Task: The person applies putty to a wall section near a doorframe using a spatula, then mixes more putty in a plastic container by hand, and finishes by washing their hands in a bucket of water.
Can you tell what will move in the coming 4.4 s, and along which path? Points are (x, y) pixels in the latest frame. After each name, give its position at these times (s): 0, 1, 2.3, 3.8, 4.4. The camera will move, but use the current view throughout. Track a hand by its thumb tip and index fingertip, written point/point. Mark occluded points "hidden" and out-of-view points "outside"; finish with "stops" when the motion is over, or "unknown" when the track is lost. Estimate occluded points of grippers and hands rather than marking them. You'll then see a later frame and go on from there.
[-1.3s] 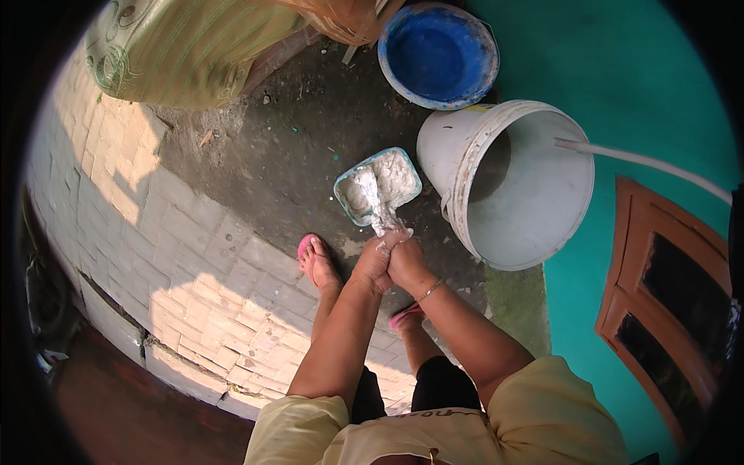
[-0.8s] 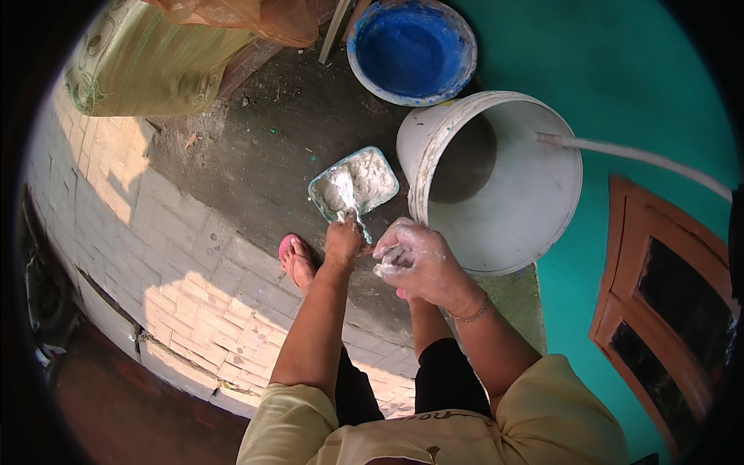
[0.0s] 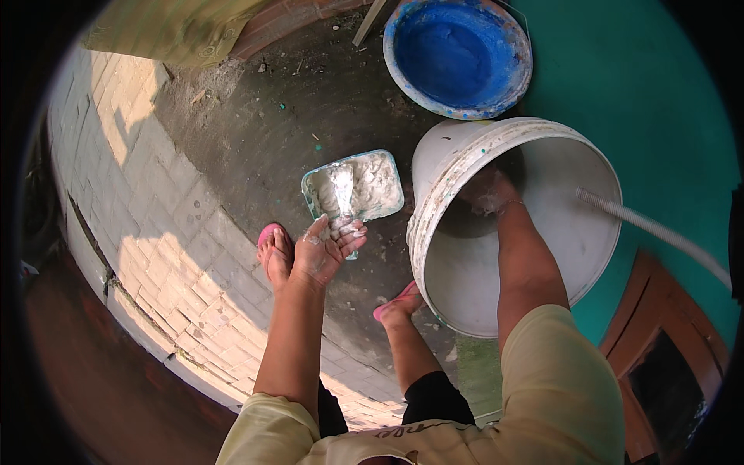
left hand: (323, 216)/(347, 218) (347, 190)/(365, 194) (328, 197)/(349, 197) (357, 192)/(368, 198) (355, 197)/(364, 211)
right hand: (481, 164)/(466, 165) (345, 200)/(341, 199) (457, 297)/(440, 276) (350, 184)/(341, 194) (350, 216)/(358, 196)

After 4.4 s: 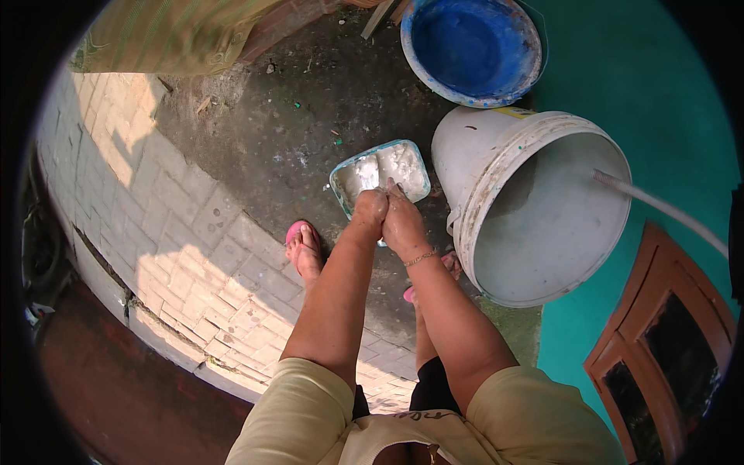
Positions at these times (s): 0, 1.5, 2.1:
left hand: (384, 187)/(392, 199) (515, 186)/(511, 188) (503, 188)/(506, 195)
right hand: (382, 206)/(387, 186) (540, 206)/(522, 197) (497, 209)/(487, 202)

